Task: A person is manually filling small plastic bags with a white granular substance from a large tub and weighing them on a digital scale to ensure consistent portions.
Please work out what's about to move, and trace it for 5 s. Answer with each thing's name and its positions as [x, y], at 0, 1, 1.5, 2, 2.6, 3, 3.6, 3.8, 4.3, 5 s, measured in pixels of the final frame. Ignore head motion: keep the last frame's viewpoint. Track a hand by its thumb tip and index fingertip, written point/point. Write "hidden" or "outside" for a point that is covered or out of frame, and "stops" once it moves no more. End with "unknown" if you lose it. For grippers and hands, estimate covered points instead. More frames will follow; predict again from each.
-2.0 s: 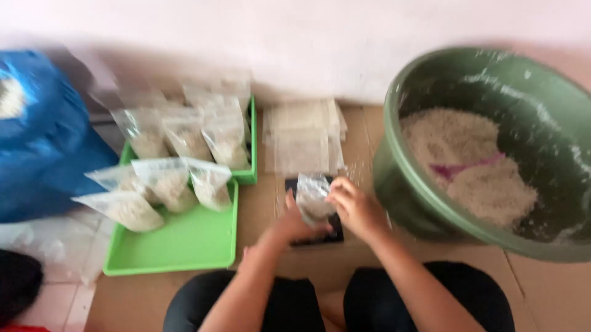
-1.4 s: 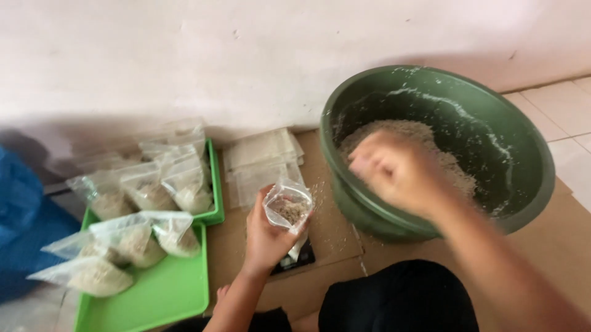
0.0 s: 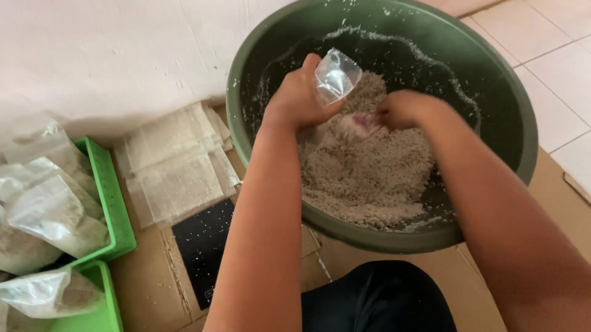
clear zip bag of white granules: [330, 92] [335, 104] [330, 98] [329, 83] [327, 78] [323, 89] [344, 75] [345, 90] [321, 105] [154, 274]
magenta plastic spoon: [371, 120] [372, 80] [407, 56] [373, 136] [370, 160] stops
left hand: [337, 104]/[321, 71] [334, 120]/[320, 85] [334, 117]/[315, 77] [332, 95]/[310, 57] [330, 95]/[305, 64] [348, 124]/[302, 54] [316, 80]/[323, 111] [321, 87]/[298, 96] [232, 182]/[205, 129] [169, 331]/[117, 259]
right hand: [386, 122]/[383, 128] [402, 79]/[397, 87] [435, 65]/[432, 75] [395, 137]/[393, 134] [353, 71]/[362, 58] [339, 83]/[340, 84] [378, 59]/[376, 63] [371, 60]/[371, 65] [350, 78]/[347, 81] [189, 218]/[183, 227]

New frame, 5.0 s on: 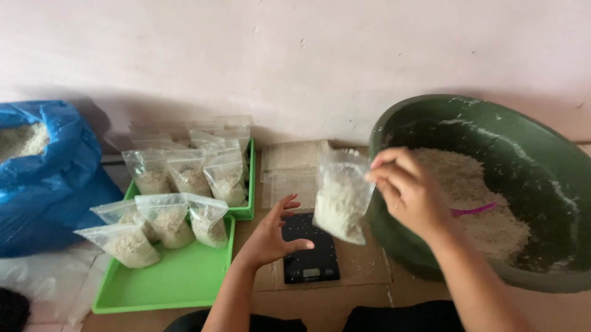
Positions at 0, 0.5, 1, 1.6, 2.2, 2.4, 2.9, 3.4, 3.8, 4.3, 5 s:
clear zip bag of white granules: [342, 198] [307, 231] [309, 228] [309, 227] [303, 231] [305, 229] [306, 233] [314, 232] [316, 223] [316, 219] [319, 223]
left hand: [315, 247]/[295, 196] [303, 248]/[293, 225] [301, 248]/[294, 226] [295, 249]/[287, 230] [297, 249]/[295, 228] [304, 243]/[294, 234] [309, 229]/[295, 226] [313, 233]/[299, 211] [315, 233]/[310, 207] [319, 239]/[307, 208] [317, 238]/[308, 212]
right hand: [375, 174]/[372, 177] [326, 225]/[322, 226] [326, 223]/[322, 213] [333, 244]/[336, 235] [321, 247]/[320, 232] [321, 245]/[319, 236] [321, 250]/[322, 244] [332, 216]/[335, 212] [339, 214]/[338, 209] [338, 225]/[338, 213] [339, 225]/[340, 210]

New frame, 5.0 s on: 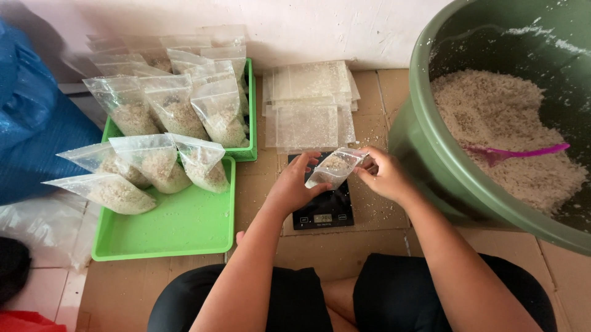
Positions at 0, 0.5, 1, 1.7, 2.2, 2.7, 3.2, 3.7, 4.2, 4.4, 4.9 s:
clear zip bag of white granules: [332, 170] [333, 170] [330, 170] [342, 158] [477, 84] [470, 91] [493, 78] [520, 22] [308, 141] [306, 159] [311, 163]
left hand: [330, 189]/[319, 157] [329, 192]/[316, 155] [332, 206]/[298, 163] [364, 182]/[325, 133] [447, 122]/[486, 42] [444, 88]/[484, 69] [470, 96]/[497, 49] [541, 51]/outside [341, 155]/[296, 123] [327, 168]/[289, 146] [331, 182]/[291, 153]
right hand: [355, 171]/[357, 153] [361, 170]/[356, 151] [352, 169]/[345, 160] [338, 162]/[345, 164] outside [552, 113]/[554, 119] [553, 115]/[553, 123] [539, 123]/[541, 127] [474, 108]/[472, 93] [361, 175]/[365, 149] [331, 168]/[332, 168]

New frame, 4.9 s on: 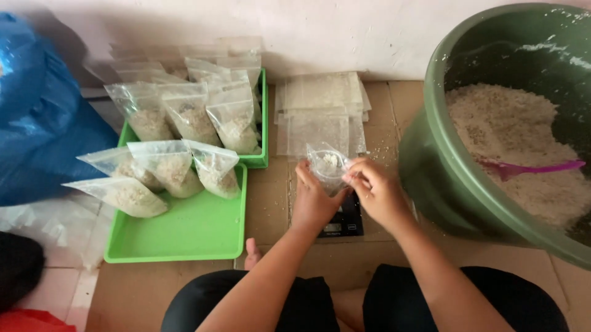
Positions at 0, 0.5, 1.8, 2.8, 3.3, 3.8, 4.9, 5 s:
clear zip bag of white granules: [328, 172] [332, 179] [335, 179] [333, 180] [507, 90] [557, 66] [508, 106] [510, 105]
magenta plastic spoon: [524, 170] [524, 170] [524, 170] [524, 170] [524, 170] [502, 168] outside outside
left hand: [347, 190]/[309, 161] [323, 197]/[315, 172] [321, 202]/[317, 169] [360, 207]/[307, 167] [535, 119]/[500, 63] [586, 81]/[551, 50] [502, 126]/[494, 89] [503, 125]/[494, 86]
right hand: [348, 177]/[349, 176] [358, 173]/[358, 166] [360, 183]/[354, 161] [350, 180]/[352, 185] outside [521, 172]/[525, 175] outside outside

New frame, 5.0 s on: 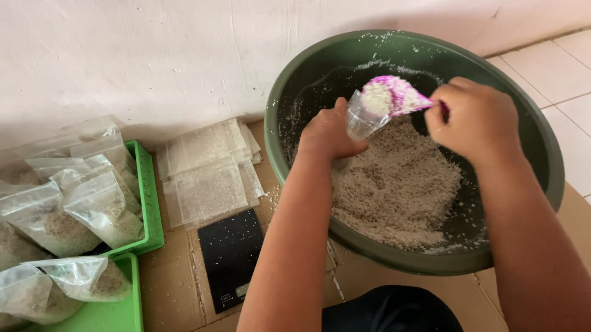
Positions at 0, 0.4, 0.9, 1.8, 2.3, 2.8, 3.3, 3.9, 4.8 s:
clear zip bag of white granules: [358, 126] [358, 126] [359, 126] [354, 117] [352, 113] [353, 104] [356, 94] [337, 131] [333, 122]
magenta plastic spoon: [411, 100] [398, 103] [403, 106] [389, 159] [392, 179] stops
left hand: [358, 147]/[341, 111] [359, 145]/[339, 113] [356, 147]/[343, 111] [368, 126]/[335, 106] [365, 122]/[335, 101] [380, 112]/[335, 83] [370, 117]/[338, 68] [310, 142]/[347, 111] [312, 150]/[338, 91]
right hand: [445, 102]/[439, 104] [431, 105]/[426, 107] [432, 109]/[426, 109] [411, 158]/[412, 161] [376, 172]/[382, 158] [352, 149]/[358, 141] [375, 134]/[373, 112] [408, 107]/[406, 104] [408, 109]/[405, 104]

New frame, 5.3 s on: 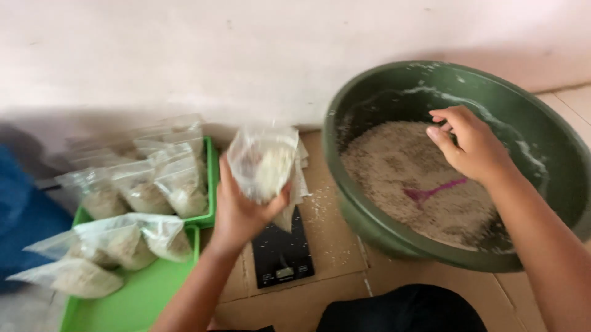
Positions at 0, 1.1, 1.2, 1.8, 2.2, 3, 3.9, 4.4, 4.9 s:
clear zip bag of white granules: [266, 172] [261, 223] [262, 221] [271, 228] stops
left hand: [287, 190]/[247, 143] [274, 248]/[252, 214] [265, 249]/[250, 214] [263, 253]/[264, 221] [263, 254]/[264, 220] [263, 256]/[264, 219] [264, 262]/[261, 215] [248, 257]/[245, 208] [264, 267]/[256, 217]
right hand: [433, 133]/[434, 116] [284, 218]/[282, 213] [285, 222]/[278, 199] [289, 242]/[288, 220] [285, 242]/[286, 219] [289, 241]/[287, 218] [296, 241]/[292, 214] [293, 234]/[288, 213] [279, 235]/[272, 220]

